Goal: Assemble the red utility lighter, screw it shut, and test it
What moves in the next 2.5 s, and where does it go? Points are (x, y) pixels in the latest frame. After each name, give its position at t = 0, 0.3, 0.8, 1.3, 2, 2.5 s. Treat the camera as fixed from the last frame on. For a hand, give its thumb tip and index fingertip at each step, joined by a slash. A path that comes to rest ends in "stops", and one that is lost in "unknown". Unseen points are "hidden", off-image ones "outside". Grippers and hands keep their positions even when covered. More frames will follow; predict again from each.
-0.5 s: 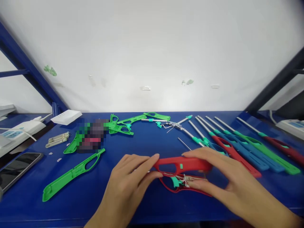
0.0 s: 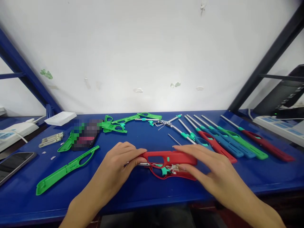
red lighter casing half: (169, 158) (171, 159) (173, 170) stops
left hand: (144, 157)/(147, 152) (145, 158)/(150, 152) (147, 166)/(156, 162) (148, 167)/(156, 163) (147, 167)/(156, 163) (163, 173)/(170, 165)
right hand: (180, 162)/(175, 148) (185, 165)/(179, 151) (183, 174)/(177, 161) (185, 172)/(180, 160) (183, 173)/(178, 163) (178, 171)/(172, 163)

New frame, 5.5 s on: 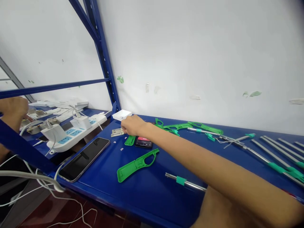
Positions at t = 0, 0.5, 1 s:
right hand: (122, 135)/(122, 129) (119, 133)/(119, 127) (171, 117)/(171, 111)

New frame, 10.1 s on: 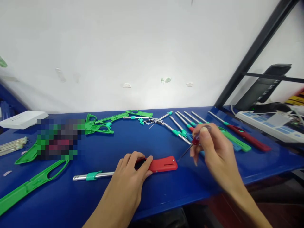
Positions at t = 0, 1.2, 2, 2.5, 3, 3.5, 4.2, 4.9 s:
small screwdriver with clear and red handle: (195, 142) (181, 141) (180, 145) (181, 144) (181, 143) (179, 144) (177, 143) (180, 143)
right hand: (200, 128)/(193, 136) (177, 135)/(171, 125) (185, 133)/(178, 132) (188, 133)/(177, 128) (175, 134)/(177, 122) (181, 134)/(171, 124) (167, 138)/(168, 131) (182, 132)/(172, 127)

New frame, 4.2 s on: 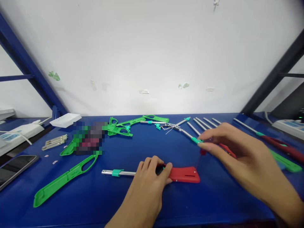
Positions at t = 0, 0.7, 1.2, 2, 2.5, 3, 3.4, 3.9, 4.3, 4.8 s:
small screwdriver with clear and red handle: (203, 151) (206, 151) (207, 153) (206, 159) (209, 155) (207, 156) (208, 157) (207, 158) (210, 159) (211, 158)
right hand: (192, 145)/(192, 138) (207, 139)/(196, 133) (210, 144)/(195, 136) (199, 151)/(204, 154) (204, 144)/(207, 148) (206, 147)/(205, 149) (205, 144)/(207, 147) (204, 148)/(205, 151) (212, 148)/(215, 153) (219, 146)/(199, 143)

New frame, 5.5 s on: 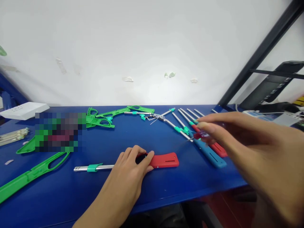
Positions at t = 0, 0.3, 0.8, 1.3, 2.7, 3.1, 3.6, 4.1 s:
red utility lighter with metal nozzle: (155, 161) (153, 162) (146, 158) (146, 151) (149, 128) (147, 130) (144, 131) (142, 135)
red lighter casing half: (162, 160) (160, 161) (151, 156) (151, 149) (155, 134) (153, 135) (149, 138) (148, 142)
small screwdriver with clear and red handle: (198, 136) (170, 134) hidden hidden hidden hidden hidden hidden
left hand: (145, 164)/(155, 152) (148, 164)/(154, 147) (91, 167)/(100, 169) (114, 164)/(120, 144) (106, 154)/(125, 149) (120, 158)/(137, 156) (122, 154)/(135, 145) (127, 155)/(140, 151)
right hand: (200, 124)/(198, 127) (175, 144)/(171, 141) (155, 160)/(157, 156) (160, 156)/(153, 144) (147, 137)/(147, 145) (146, 136)/(147, 146) (138, 143)/(140, 140) (139, 148)/(139, 151)

